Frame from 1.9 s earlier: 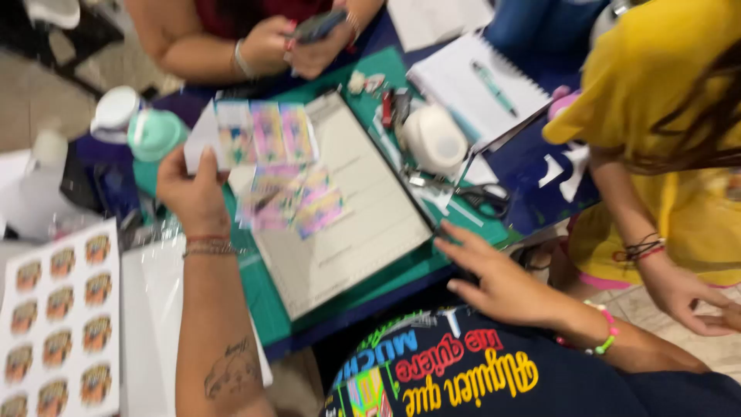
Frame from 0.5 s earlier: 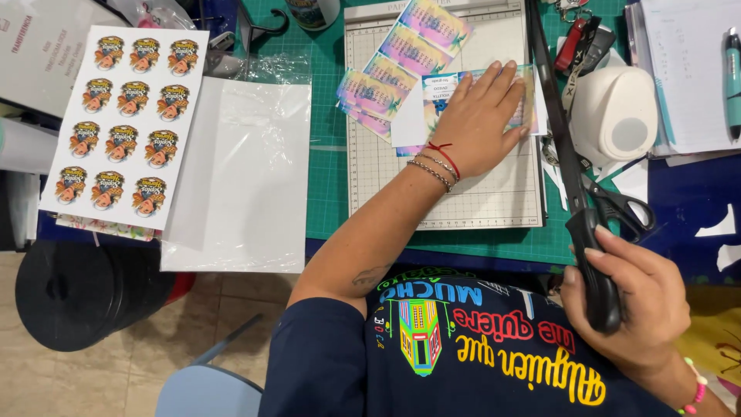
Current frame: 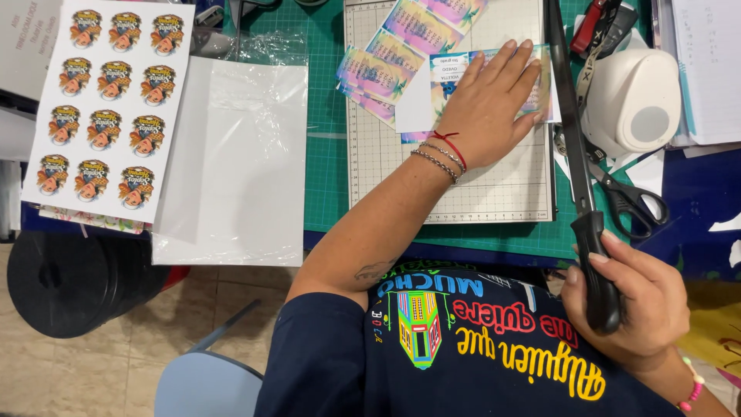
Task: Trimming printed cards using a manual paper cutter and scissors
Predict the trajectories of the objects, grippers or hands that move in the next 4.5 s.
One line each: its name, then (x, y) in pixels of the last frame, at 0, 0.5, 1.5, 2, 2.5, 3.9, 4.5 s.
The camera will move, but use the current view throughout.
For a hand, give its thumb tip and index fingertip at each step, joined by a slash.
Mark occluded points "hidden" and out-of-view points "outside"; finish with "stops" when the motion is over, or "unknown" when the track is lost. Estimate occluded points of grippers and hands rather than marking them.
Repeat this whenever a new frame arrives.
black paper cutter blade arm with handle: (582, 195) (578, 198) (569, 198) (570, 198) (567, 197) (613, 181) (612, 182)
strip of pastel tropical printed cards: (482, 88) (481, 88) (480, 85) (480, 86) (479, 87) (486, 111) (467, 103)
left hand: (539, 112)/(537, 65) (540, 112)/(536, 63) (538, 111)/(541, 65) (540, 110)/(541, 64) (540, 111)/(541, 65) (496, 150)/(498, 70) (468, 96)/(468, 66)
right hand: (574, 265)/(598, 262) (566, 265)/(590, 263) (559, 275)/(583, 232) (567, 271)/(577, 232) (564, 269)/(575, 232) (592, 299)/(656, 235) (597, 296)/(652, 237)

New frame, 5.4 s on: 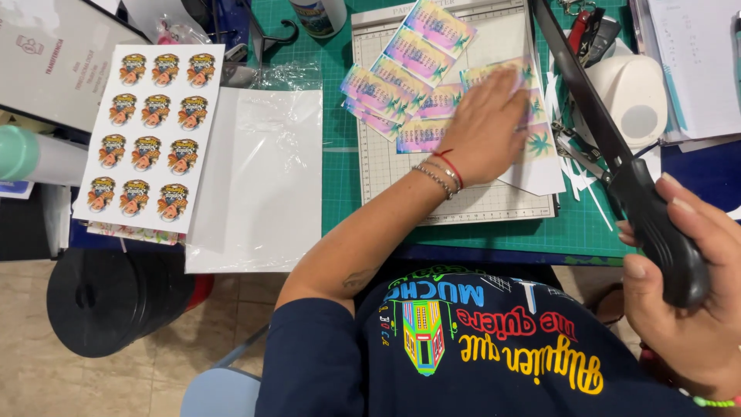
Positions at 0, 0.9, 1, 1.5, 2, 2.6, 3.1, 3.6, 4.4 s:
black paper cutter blade arm with handle: (617, 153) (596, 186) (599, 182) (604, 164) (598, 178) (579, 199) stops
strip of pastel tropical printed cards: (507, 118) (511, 115) (515, 117) (518, 152) (499, 118) (499, 116) stops
left hand: (527, 132)/(530, 91) (539, 127)/(538, 73) (533, 137)/(537, 84) (535, 185)/(545, 152) (521, 141)/(526, 104) (521, 136)/(526, 103) (521, 136)/(526, 101) (520, 137)/(526, 101) (537, 140)/(536, 104)
right hand: (635, 261)/(675, 208) (601, 277)/(626, 243) (610, 272)/(634, 239) (628, 252)/(648, 223) (612, 259)/(632, 232) (577, 270)/(599, 253) (570, 265)/(592, 252) stops

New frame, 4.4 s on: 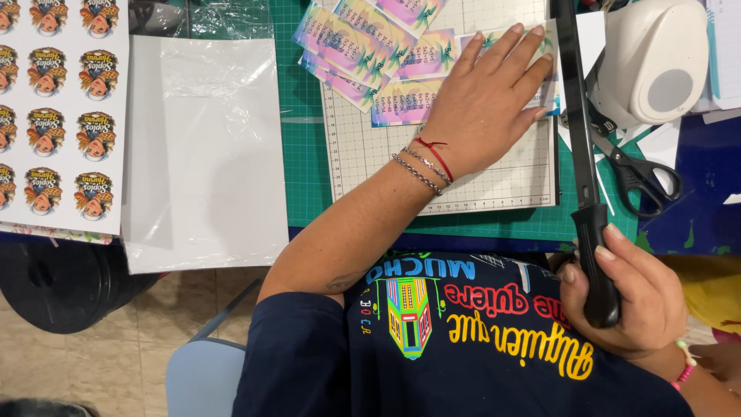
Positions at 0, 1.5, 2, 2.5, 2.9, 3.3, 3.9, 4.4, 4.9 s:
black paper cutter blade arm with handle: (586, 190) (570, 186) (634, 176) (625, 178) (604, 182) (596, 184) (591, 188) stops
strip of pastel tropical printed cards: (505, 73) (506, 70) (499, 131) (517, 116) (514, 90) (511, 86) stops
left hand: (544, 109)/(547, 61) (542, 108)/(550, 63) (526, 188)/(531, 183) (542, 146)/(560, 103) (548, 116)/(552, 58) (541, 115)/(546, 59) stops
right hand: (570, 267)/(604, 254) (552, 251)/(579, 250) (627, 260)/(668, 247) (617, 262)/(652, 250) (597, 255)/(622, 252) (591, 252)/(613, 250) (582, 254)/(606, 251) stops

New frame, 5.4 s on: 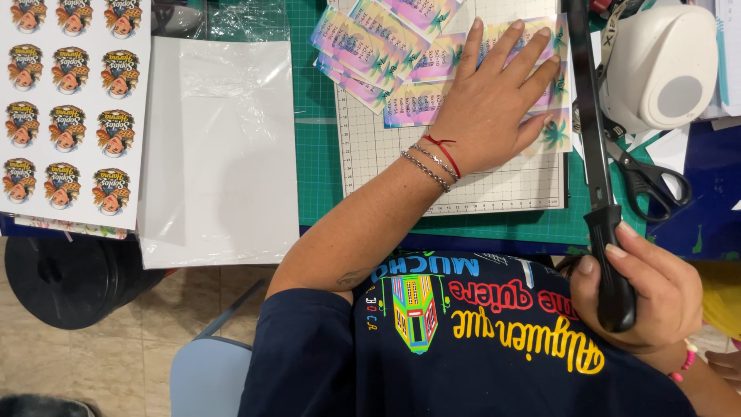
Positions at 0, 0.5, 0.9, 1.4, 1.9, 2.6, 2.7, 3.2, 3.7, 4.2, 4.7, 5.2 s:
black paper cutter blade arm with handle: (599, 191) (600, 190) (600, 191) (600, 191) (582, 192) (630, 178) (635, 179) (656, 166) (664, 166) (638, 178) (613, 187) (606, 189)
strip of pastel tropical printed cards: (522, 86) (522, 85) (523, 85) (522, 85) (525, 85) (524, 110) (520, 112) (498, 81) (503, 90) (541, 63) (545, 56) (545, 56)
left hand: (550, 114)/(556, 63) (549, 114)/(555, 63) (561, 117)/(557, 62) (557, 134)/(557, 62) (556, 133)/(558, 62) (554, 143)/(555, 69) (549, 139)/(499, 95) (572, 84)/(572, 20) (593, 175)/(611, 187) (542, 82)/(559, 31) (547, 77)/(562, 35) (549, 75)/(563, 34)
right hand: (586, 255)/(615, 254) (588, 254)/(613, 252) (587, 255)/(615, 252) (589, 255)/(614, 250) (569, 250)/(592, 252) (618, 254)/(649, 248) (627, 252)/(657, 245) (665, 254)/(703, 238) (679, 253)/(710, 238) (642, 243)/(655, 244) (615, 247)/(627, 248) (600, 248)/(617, 247)

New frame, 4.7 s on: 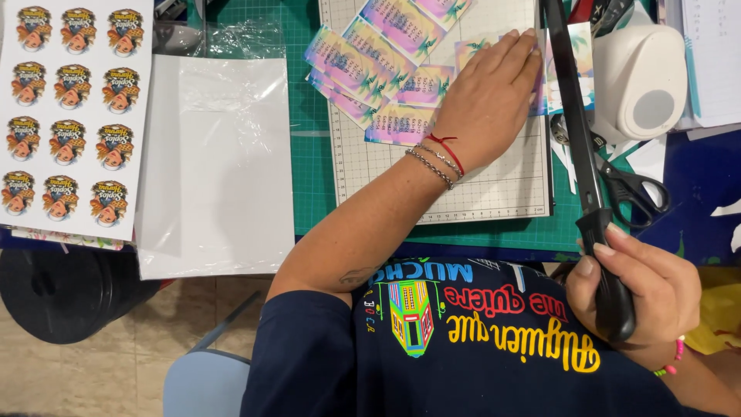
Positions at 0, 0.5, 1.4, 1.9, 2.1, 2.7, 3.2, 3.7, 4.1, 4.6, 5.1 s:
black paper cutter blade arm with handle: (589, 195) (583, 197) (580, 198) (579, 198) (579, 198) (580, 198) (580, 198) (562, 199) (588, 195) (582, 195) (566, 198)
strip of pastel tropical printed cards: (523, 73) (524, 73) (523, 71) (524, 70) (524, 70) (524, 70) (524, 71) (522, 74) (523, 76) (521, 74) (503, 77)
left hand: (528, 92)/(539, 53) (529, 91)/(540, 53) (531, 91)/(539, 51) (539, 97)/(539, 52) (539, 96)/(538, 50) (539, 96)/(539, 50) (539, 98)/(539, 51) (541, 97)/(540, 53) (539, 101)/(543, 51) stops
right hand: (593, 252)/(604, 253) (580, 253)/(595, 252) (579, 250)/(592, 253) (578, 252)/(592, 252) (577, 251)/(592, 253) (577, 252)/(591, 253) (578, 252)/(593, 253) (550, 251)/(567, 252) (587, 249)/(603, 253) (578, 251)/(593, 251) (558, 250)/(571, 255)

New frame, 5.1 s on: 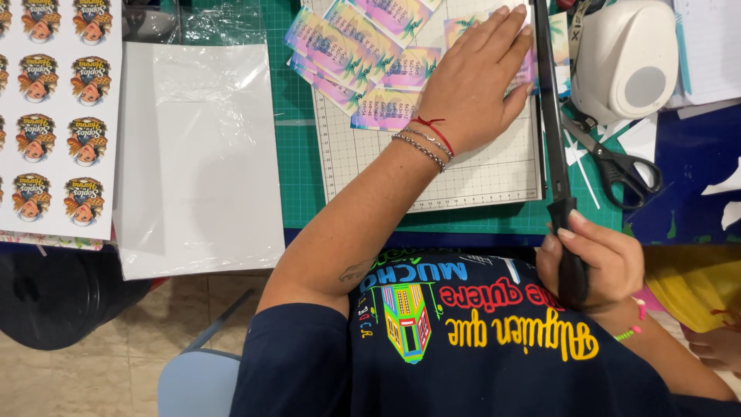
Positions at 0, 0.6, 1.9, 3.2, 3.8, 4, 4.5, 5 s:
black paper cutter blade arm with handle: (559, 181) (615, 153) (642, 144) (593, 169) (581, 175) stops
strip of pastel tropical printed cards: (493, 58) (487, 51) (485, 59) (537, 44) stops
left hand: (531, 84)/(531, 29) (530, 73)/(530, 42) (565, 80)/(606, 81) (524, 74)/(523, 25) stops
right hand: (552, 234)/(566, 239) (631, 218)/(654, 220) (671, 204)/(686, 197) (601, 227)/(614, 227) (585, 225)/(601, 230) (580, 227)/(595, 231) stops

